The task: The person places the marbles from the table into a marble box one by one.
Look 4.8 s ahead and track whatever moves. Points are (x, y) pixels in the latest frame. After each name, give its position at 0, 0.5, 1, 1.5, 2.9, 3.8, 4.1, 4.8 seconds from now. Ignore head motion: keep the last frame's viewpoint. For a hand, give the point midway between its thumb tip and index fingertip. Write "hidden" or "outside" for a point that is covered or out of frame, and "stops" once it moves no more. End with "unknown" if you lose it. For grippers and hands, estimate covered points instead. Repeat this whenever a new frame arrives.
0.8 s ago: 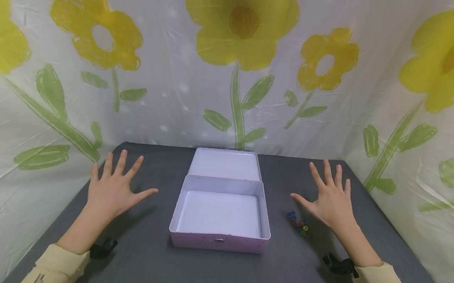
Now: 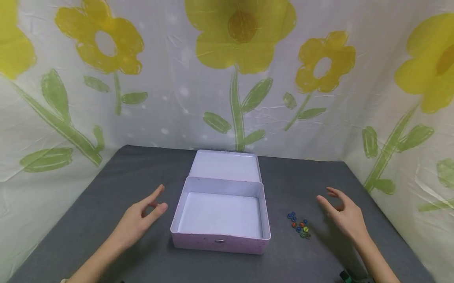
blue glass marble: (305, 222) (305, 222) (305, 222) (305, 222) (304, 219) (309, 195) (316, 182) (295, 175)
left hand: (161, 194) (175, 209) (178, 213) (179, 213) stops
right hand: (318, 193) (313, 215) (310, 225) (308, 225) (300, 220) (306, 197) (312, 183) (292, 176)

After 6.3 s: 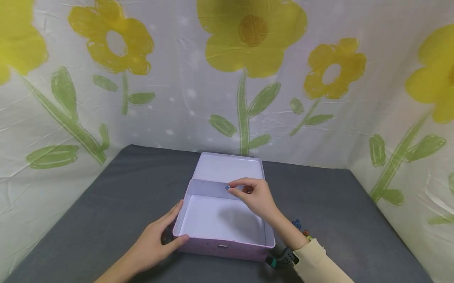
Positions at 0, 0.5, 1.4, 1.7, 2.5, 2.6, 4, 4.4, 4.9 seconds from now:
blue glass marble: (228, 187) (223, 201) (226, 215) (218, 235) stops
right hand: (224, 188) (220, 201) (224, 214) (223, 206) (254, 196) (257, 195) (308, 214) (302, 223) (300, 223)

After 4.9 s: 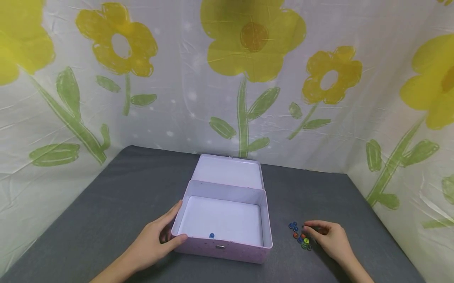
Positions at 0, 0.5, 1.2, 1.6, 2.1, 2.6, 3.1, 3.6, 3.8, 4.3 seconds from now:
red glass marble: (303, 236) (303, 233) (304, 234) (306, 235) (305, 234) (306, 223) (299, 202) (270, 186) (259, 183) (239, 178)
right hand: (298, 225) (297, 232) (299, 234) (302, 234) (300, 233) (302, 221) (296, 202) (268, 187) (258, 183) (238, 179)

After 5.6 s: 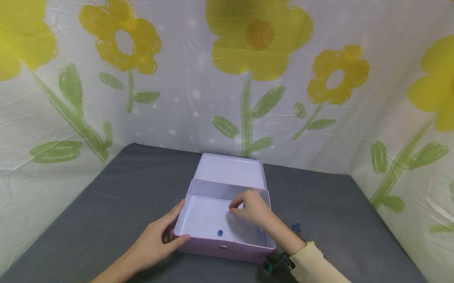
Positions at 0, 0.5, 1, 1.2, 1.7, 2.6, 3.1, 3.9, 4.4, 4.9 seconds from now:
red glass marble: (231, 211) (216, 220) stops
grey-green glass marble: (312, 249) (312, 249) (312, 249) (312, 249) (312, 249) (312, 249) (313, 248) (311, 234) (298, 203) (263, 189)
right hand: (226, 209) (227, 210) (248, 192) (267, 194) (304, 210) (304, 238) (307, 246) (306, 231) (293, 202) (260, 189)

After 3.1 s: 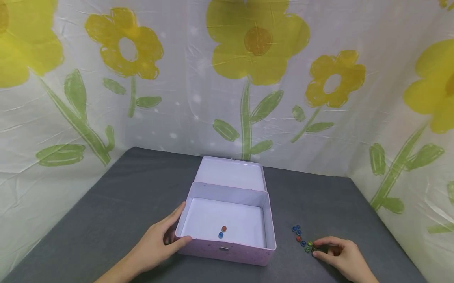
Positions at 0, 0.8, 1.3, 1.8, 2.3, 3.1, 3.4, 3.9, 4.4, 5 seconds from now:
grey-green glass marble: (313, 249) (312, 235) (298, 204) (263, 190) (234, 195) (218, 207) (219, 211) (221, 216) (222, 218) (215, 232)
right hand: (308, 248) (306, 233) (293, 204) (260, 190) (231, 196) (214, 209) (215, 211) (218, 216) (218, 218) (225, 207)

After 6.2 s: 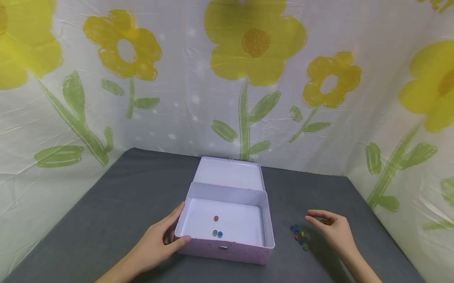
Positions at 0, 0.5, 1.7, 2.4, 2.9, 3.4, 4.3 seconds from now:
yellow glass marble: (303, 233) (302, 233) (306, 233) (307, 223) (304, 201) (286, 186) (240, 180)
right hand: (301, 214) (297, 232) (300, 231) (302, 221) (298, 200) (281, 186) (237, 180)

